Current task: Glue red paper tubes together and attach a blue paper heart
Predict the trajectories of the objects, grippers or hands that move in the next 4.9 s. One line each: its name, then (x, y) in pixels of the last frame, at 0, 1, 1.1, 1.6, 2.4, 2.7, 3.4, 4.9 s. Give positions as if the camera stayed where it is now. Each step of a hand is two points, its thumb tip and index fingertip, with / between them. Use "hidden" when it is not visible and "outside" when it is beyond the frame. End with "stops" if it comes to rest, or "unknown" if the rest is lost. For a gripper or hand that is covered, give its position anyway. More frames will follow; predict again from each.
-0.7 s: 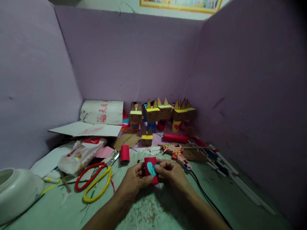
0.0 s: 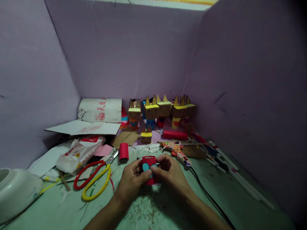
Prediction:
red paper tube: (150, 170) (151, 172) (151, 172) (152, 165) (154, 165) (154, 166) (153, 166) (122, 151)
red paper tube: (124, 152) (124, 152) (124, 152) (124, 152) (142, 165) (142, 166) (142, 166) (102, 142)
blue paper heart: (148, 169) (149, 170) (148, 170) (152, 165) (153, 166) (153, 166) (153, 168) (128, 157)
left hand: (156, 171)/(153, 162) (153, 172)/(152, 165) (154, 173)/(153, 165) (125, 147)/(119, 146) (147, 169)/(143, 158) (147, 172)/(146, 160) (147, 173)/(145, 161) (114, 143)/(107, 145)
right hand: (150, 168)/(156, 164) (150, 168)/(149, 163) (150, 167)/(148, 162) (151, 163)/(150, 161) (151, 164)/(152, 158) (152, 165)/(152, 158) (152, 168)/(153, 156) (130, 156)/(130, 151)

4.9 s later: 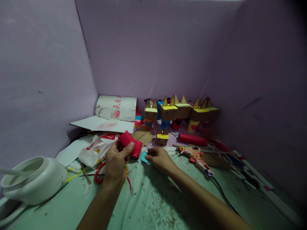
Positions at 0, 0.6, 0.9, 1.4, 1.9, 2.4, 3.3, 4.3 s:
red paper tube: (127, 141) (136, 145) (168, 173) (174, 177) (174, 180) (173, 178) (174, 175) (173, 174)
blue paper heart: (144, 157) (154, 155) (182, 165) (173, 176) (168, 176) (167, 174) (167, 171) (166, 170)
left hand: (136, 143)/(128, 143) (145, 147)/(139, 141) (173, 173)/(167, 167) (180, 195)/(178, 173) (180, 183)/(174, 180) (179, 182)/(173, 178) (177, 177)/(170, 178) (174, 177)/(170, 175)
right hand: (146, 156)/(145, 151) (156, 157)/(154, 152) (182, 163)/(182, 157) (175, 177)/(176, 168) (172, 176)/(171, 161) (170, 176)/(168, 159) (170, 171)/(168, 158) (170, 171)/(166, 164)

